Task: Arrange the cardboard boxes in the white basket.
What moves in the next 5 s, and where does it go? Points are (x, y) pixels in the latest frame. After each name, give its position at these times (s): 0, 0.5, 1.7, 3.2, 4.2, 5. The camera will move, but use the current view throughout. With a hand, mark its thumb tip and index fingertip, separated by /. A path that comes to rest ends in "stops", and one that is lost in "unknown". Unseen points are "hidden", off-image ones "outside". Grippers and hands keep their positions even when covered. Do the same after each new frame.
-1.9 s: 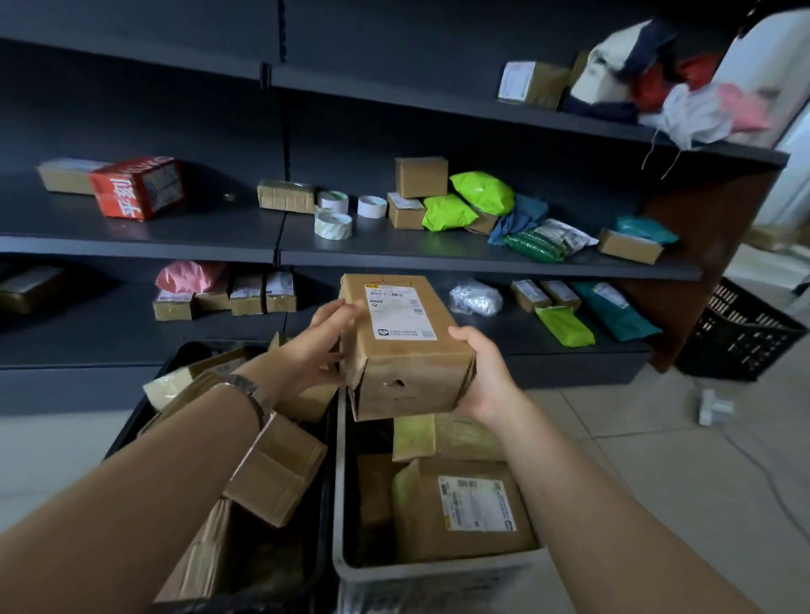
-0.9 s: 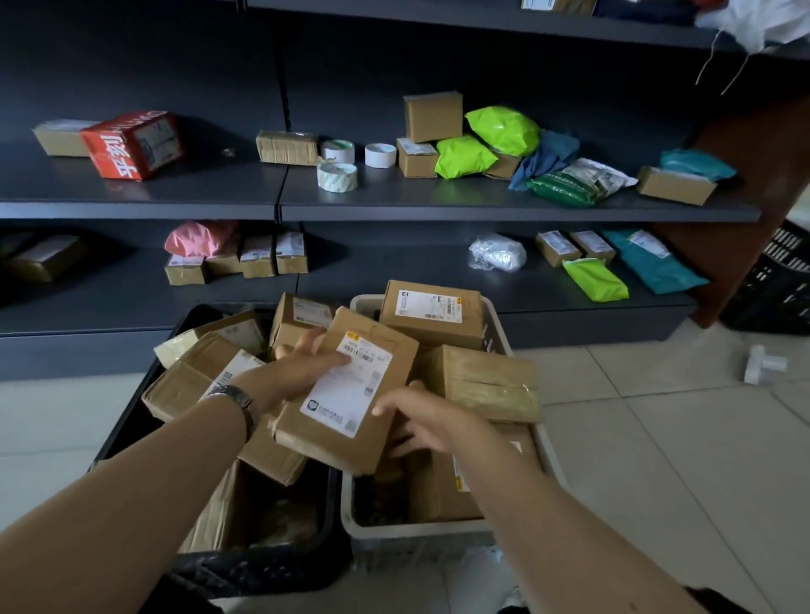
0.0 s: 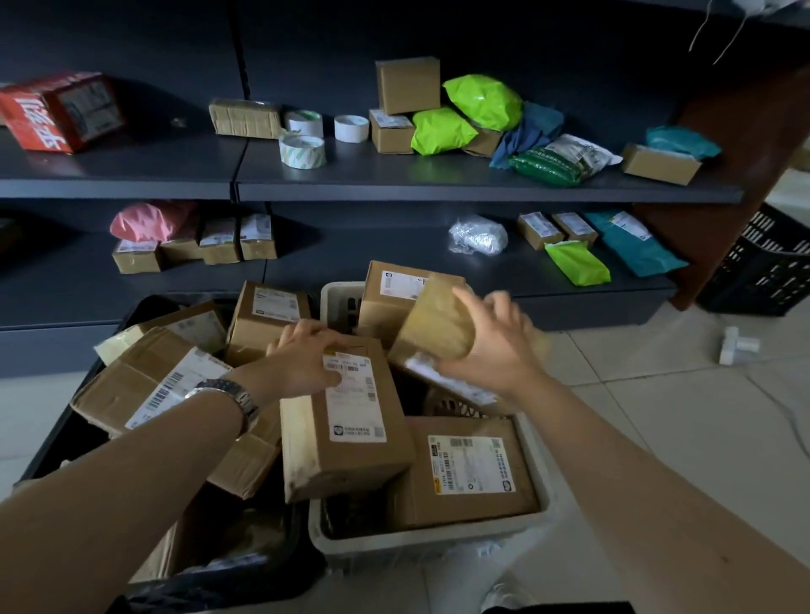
cardboard box with torn, scuffed end: (342, 418) (308, 460) (259, 451) stops
cardboard box with yellow tape: (458, 344) (382, 383) (305, 348) (277, 348) (283, 343) (276, 341)
wide cardboard box with label and pen mark: (462, 471) (462, 471) (462, 471) (453, 485) (487, 263) (455, 286)
left hand: (341, 375)/(350, 337) (315, 382)/(296, 339) (370, 295)/(386, 277) (373, 331)/(364, 288) stops
right hand: (424, 358)/(458, 284) (420, 329)/(398, 363) (351, 300)/(319, 344) (392, 440)/(431, 422) (546, 244)/(506, 265) (470, 276)/(480, 317)

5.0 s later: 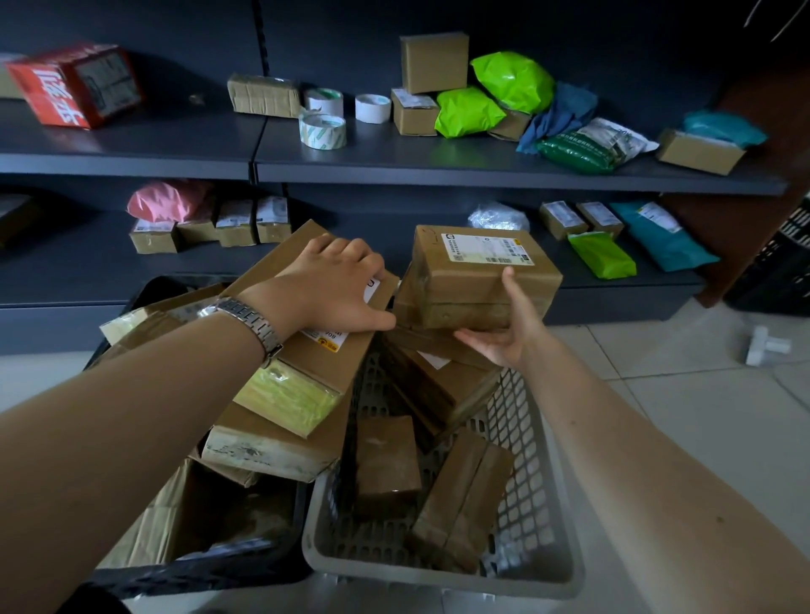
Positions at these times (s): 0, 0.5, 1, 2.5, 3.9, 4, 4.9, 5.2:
small taped cardboard box: (387, 463) (387, 463) (370, 459) (367, 463) (379, 478) (375, 487) stops
long taped cardboard box with label: (462, 500) (462, 500) (462, 500) (462, 500) (476, 500) (470, 507) (474, 486) (427, 480)
right hand: (498, 265)/(505, 309) (454, 366)/(459, 366) (353, 462)/(382, 403) (408, 397)/(413, 393) (421, 454)/(427, 431) (439, 470)/(483, 429) (455, 425)/(474, 389) (371, 411)/(410, 364)

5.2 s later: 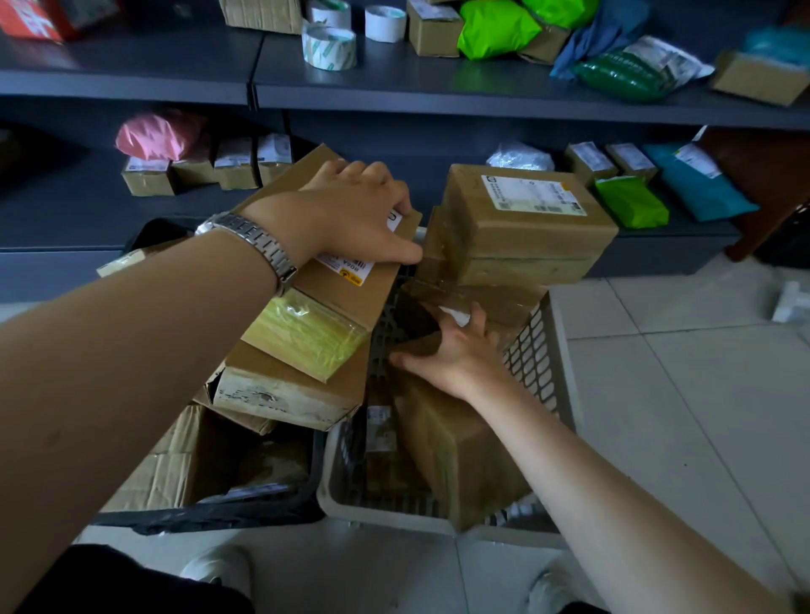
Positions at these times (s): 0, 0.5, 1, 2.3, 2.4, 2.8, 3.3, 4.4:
cardboard box with torn, scuffed end: (291, 390) (291, 390) (291, 390) (291, 390) (291, 390) (304, 381) (480, 438) hidden
cardboard box with yellow tape: (324, 268) (326, 270) (326, 269) (318, 271) (326, 267) (359, 265) (515, 307) (482, 445)
long taped cardboard box with label: (458, 430) (429, 448) (433, 441) (394, 429) (392, 438) stops
left hand: (422, 251)/(413, 206) (422, 254)/(412, 210) (423, 257)/(414, 210) (372, 193)/(392, 188) (361, 207)/(330, 154) (300, 248)/(292, 325) (475, 248)/(463, 315) (479, 440)/(481, 424)
right hand: (391, 359)/(431, 312) (384, 371)/(412, 359) (421, 361)/(434, 405) (410, 403)/(417, 410) (428, 345)/(429, 348) (417, 229)/(366, 259) (624, 259)/(542, 293) (501, 438)/(543, 399)

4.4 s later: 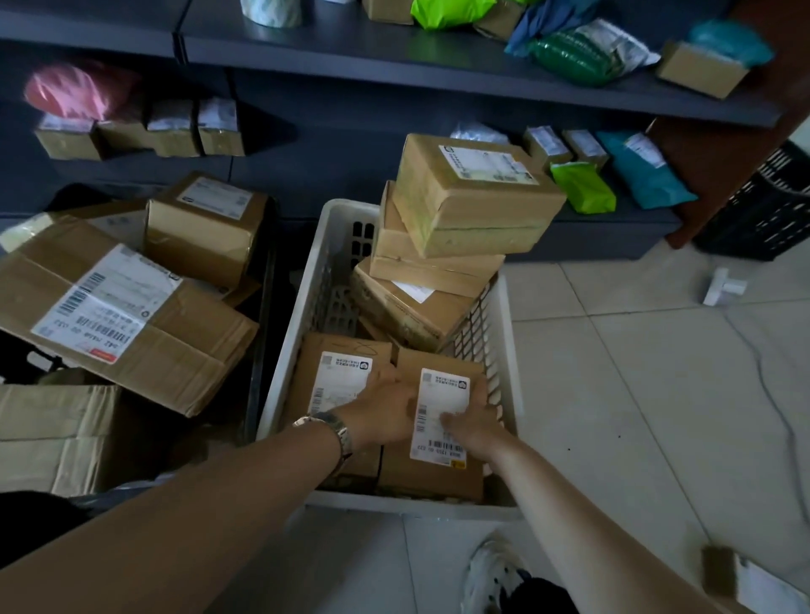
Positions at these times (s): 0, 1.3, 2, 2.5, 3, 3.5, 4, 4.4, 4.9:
cardboard box with yellow tape: (434, 424) (436, 440) stops
wide cardboard box with label and pen mark: (478, 194) (435, 149) (394, 357) (376, 351) stops
flat cardboard box with shipping label: (430, 257) (409, 238) (383, 439) (385, 346) (386, 273) stops
cardboard box with QR code label: (413, 304) (413, 304) (413, 304) (416, 273) (402, 284) (408, 279) (413, 289) stops
left hand: (420, 416)/(424, 402) (356, 105)/(384, 162) (343, 248)/(353, 321) (374, 220)/(370, 231) (387, 229)/(381, 261) (382, 224)/(379, 240) (385, 248)/(367, 273) (413, 247)/(403, 267) (400, 255)/(395, 283)
right hand: (443, 415)/(487, 376) (523, 158)/(483, 190) (463, 342)/(451, 349) (446, 253)/(441, 278) (450, 271)/(444, 301) (449, 259)/(460, 269) (450, 256)/(451, 244) (456, 281)/(469, 287) (434, 285)/(426, 306)

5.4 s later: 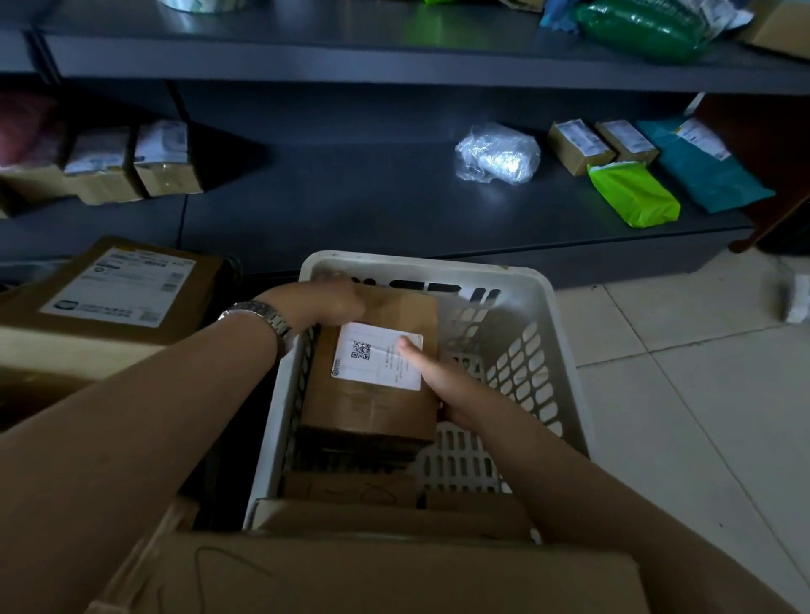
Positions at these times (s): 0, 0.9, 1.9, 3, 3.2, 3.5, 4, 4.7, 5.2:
wide cardboard box with label and pen mark: (386, 580) (392, 599) (455, 481) (490, 327) (486, 352) (488, 384) (489, 397) (489, 385) (483, 366)
flat cardboard box with shipping label: (386, 520) outside outside (479, 443) (474, 462) stops
cardboard box with QR code label: (373, 365) (374, 401) (374, 401) (374, 401) (374, 401) (374, 401) (389, 434) (360, 503) (297, 487)
long taped cardboard box with label: (351, 489) (351, 489) (351, 489) (351, 489) (351, 489) (351, 489) (351, 489) (351, 489) (349, 518)
left hand: (360, 300)/(350, 305) (193, 481)/(217, 545) (339, 384)/(353, 427) (404, 324)/(407, 369) (442, 369)/(426, 364) (468, 448)/(477, 395) (430, 453)/(429, 416) (357, 497)/(350, 456) (341, 555)/(353, 445)
right hand: (396, 336)/(396, 352) (585, 541)/(557, 609) (680, 525)/(571, 493) (604, 273)/(575, 292) (509, 318)/(520, 306) (505, 378)/(519, 340) (482, 427)/(491, 366) (503, 430)/(516, 386) (512, 425)/(517, 387)

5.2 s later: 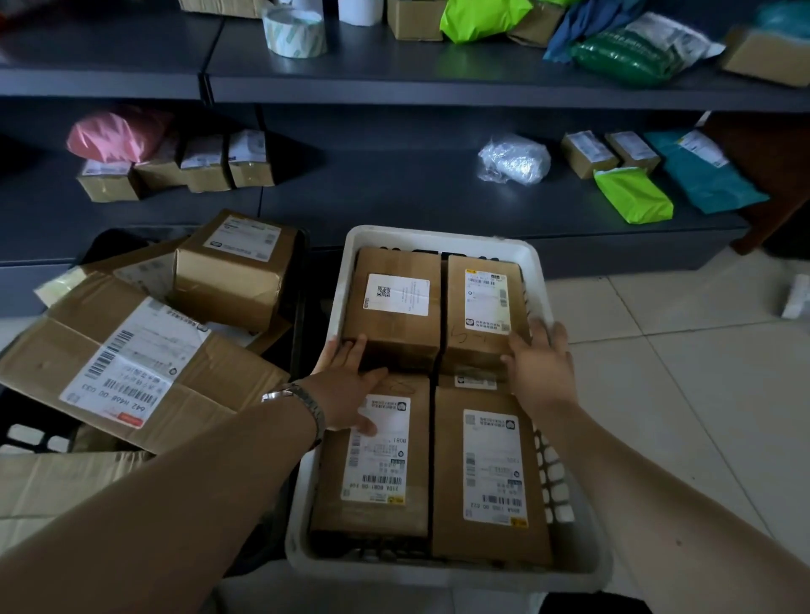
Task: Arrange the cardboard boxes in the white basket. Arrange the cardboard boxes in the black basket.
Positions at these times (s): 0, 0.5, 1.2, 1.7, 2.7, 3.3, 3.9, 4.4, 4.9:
cardboard box with yellow tape: (490, 471) (490, 471) (484, 413) (474, 382) stops
wide cardboard box with label and pen mark: (485, 310) (457, 277) stops
long taped cardboard box with label: (375, 456) (382, 432) (383, 410) (379, 394) stops
left hand: (377, 426)/(387, 361) (377, 401)/(373, 332) (416, 481)/(456, 397) (483, 456)/(476, 374) (450, 451)/(464, 390) (450, 450)/(463, 391) (444, 447)/(461, 396) (467, 458)/(483, 403) (460, 469)/(493, 419)
right hand: (506, 357)/(511, 332) (469, 323)/(484, 299) (454, 377)/(493, 331) (488, 345)/(512, 331) (504, 389)/(486, 436) (527, 390)/(495, 407) (533, 405)/(515, 433) (533, 406)/(494, 422) (538, 406)/(505, 403)

